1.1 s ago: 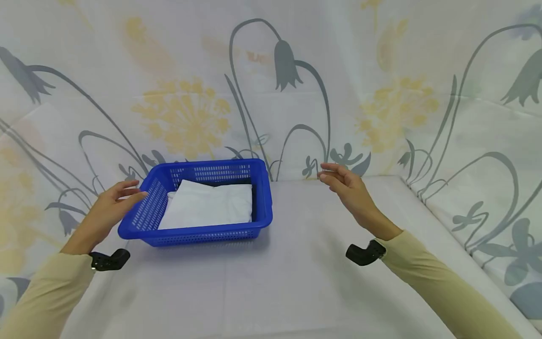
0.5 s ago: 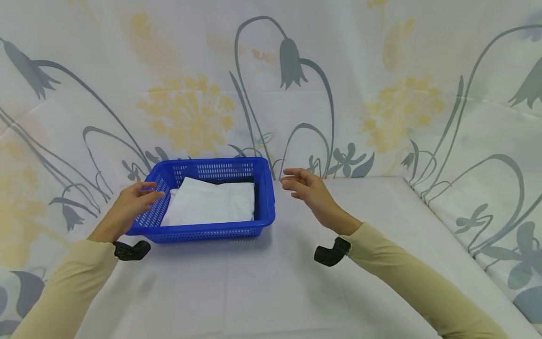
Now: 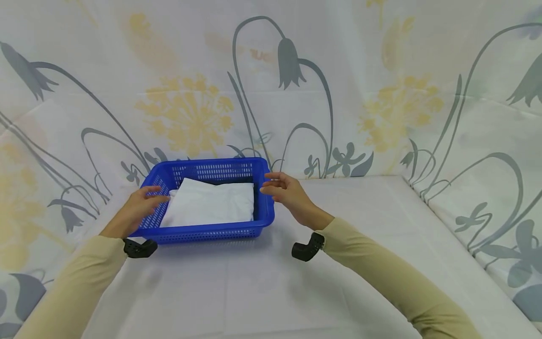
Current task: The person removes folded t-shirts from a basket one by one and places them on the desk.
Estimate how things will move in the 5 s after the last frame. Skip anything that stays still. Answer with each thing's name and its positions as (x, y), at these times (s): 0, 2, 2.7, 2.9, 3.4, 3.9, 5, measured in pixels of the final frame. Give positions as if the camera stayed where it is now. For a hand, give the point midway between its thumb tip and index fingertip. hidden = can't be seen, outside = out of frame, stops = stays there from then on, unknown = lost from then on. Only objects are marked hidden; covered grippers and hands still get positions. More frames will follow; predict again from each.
left hand: (168, 192) (177, 205) (180, 203) (182, 205) (180, 204) stops
right hand: (265, 182) (240, 199) (237, 199) (238, 200) (239, 199) (238, 193) (240, 201)

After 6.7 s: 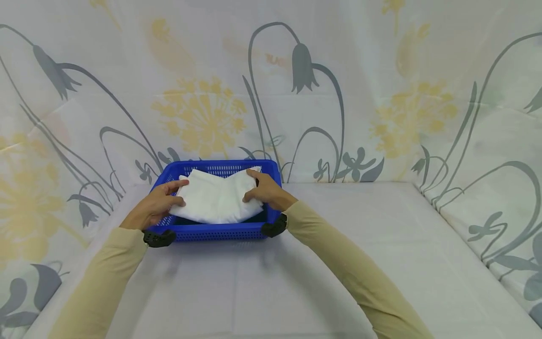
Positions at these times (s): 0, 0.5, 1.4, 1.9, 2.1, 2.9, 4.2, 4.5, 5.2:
folded white t-shirt: (217, 198) (222, 192) (242, 181) (257, 176) (267, 172) (299, 169) (346, 176) (353, 180) (358, 192)
left hand: (191, 192) (194, 187) (208, 178) (220, 174) (227, 171) (257, 167) (306, 175) (314, 179) (323, 191)
right hand: (248, 185) (254, 177) (277, 167) (294, 163) (304, 160) (336, 160) (380, 166) (385, 170) (388, 181)

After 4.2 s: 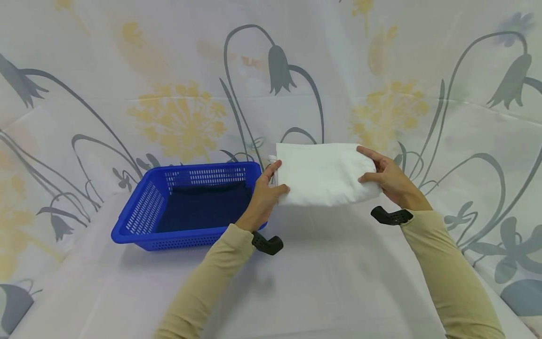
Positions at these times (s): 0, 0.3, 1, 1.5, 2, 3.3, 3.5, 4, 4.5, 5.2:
folded white t-shirt: (324, 174) (332, 179) (339, 190) (340, 197) (340, 203) (336, 207) stops
left hand: (287, 175) (295, 179) (305, 190) (309, 197) (311, 202) (307, 211) (307, 212) (309, 209) (316, 208) (303, 205)
right hand: (357, 164) (363, 167) (367, 177) (365, 185) (365, 191) (366, 203) (366, 203) (368, 197) (365, 191) (349, 182)

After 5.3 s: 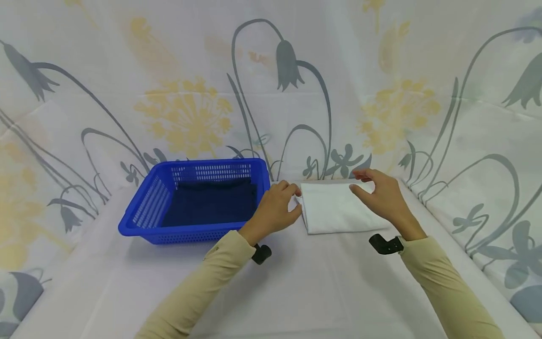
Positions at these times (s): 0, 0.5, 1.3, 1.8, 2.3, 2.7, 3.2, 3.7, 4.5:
left hand: (303, 202) (272, 196) (221, 190) (191, 185) (181, 188) (177, 193) (178, 200) unknown
right hand: (353, 180) (333, 178) (288, 179) (261, 177) (244, 181) (239, 187) (238, 190) (240, 194) (236, 201)

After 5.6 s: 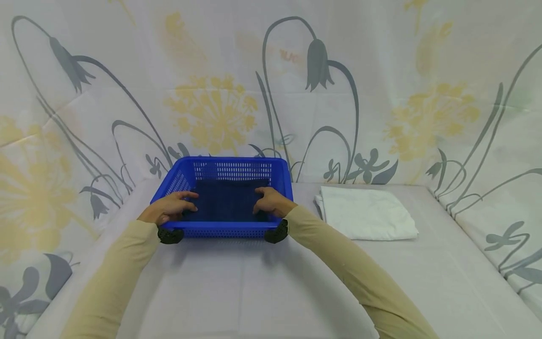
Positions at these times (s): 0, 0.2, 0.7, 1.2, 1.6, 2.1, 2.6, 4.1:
folded navy t-shirt: (227, 202) (227, 201) (227, 199) (226, 197) (227, 193) (233, 190) (240, 187) (286, 190)
left hand: (201, 203) (201, 201) (201, 198) (200, 193) (200, 187) (204, 182) (207, 178) (245, 184)
right hand: (257, 202) (257, 200) (255, 193) (256, 187) (259, 181) (266, 175) (274, 171) (327, 179)

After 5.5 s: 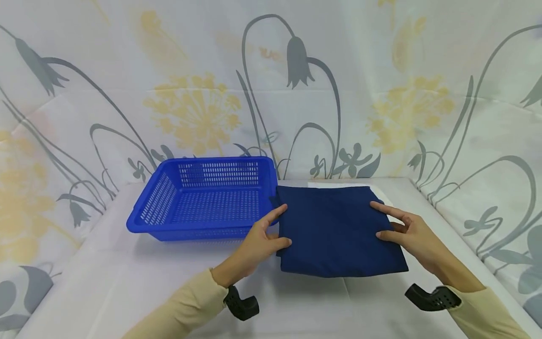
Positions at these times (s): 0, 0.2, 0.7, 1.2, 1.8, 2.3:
folded navy t-shirt: (336, 230) (345, 237) (367, 258) (377, 269) (371, 272) (369, 273)
left hand: (291, 222) (300, 231) (321, 249) (329, 262) (326, 262) (321, 258)
right hand: (374, 216) (383, 224) (404, 243) (411, 254) (411, 260) (407, 253)

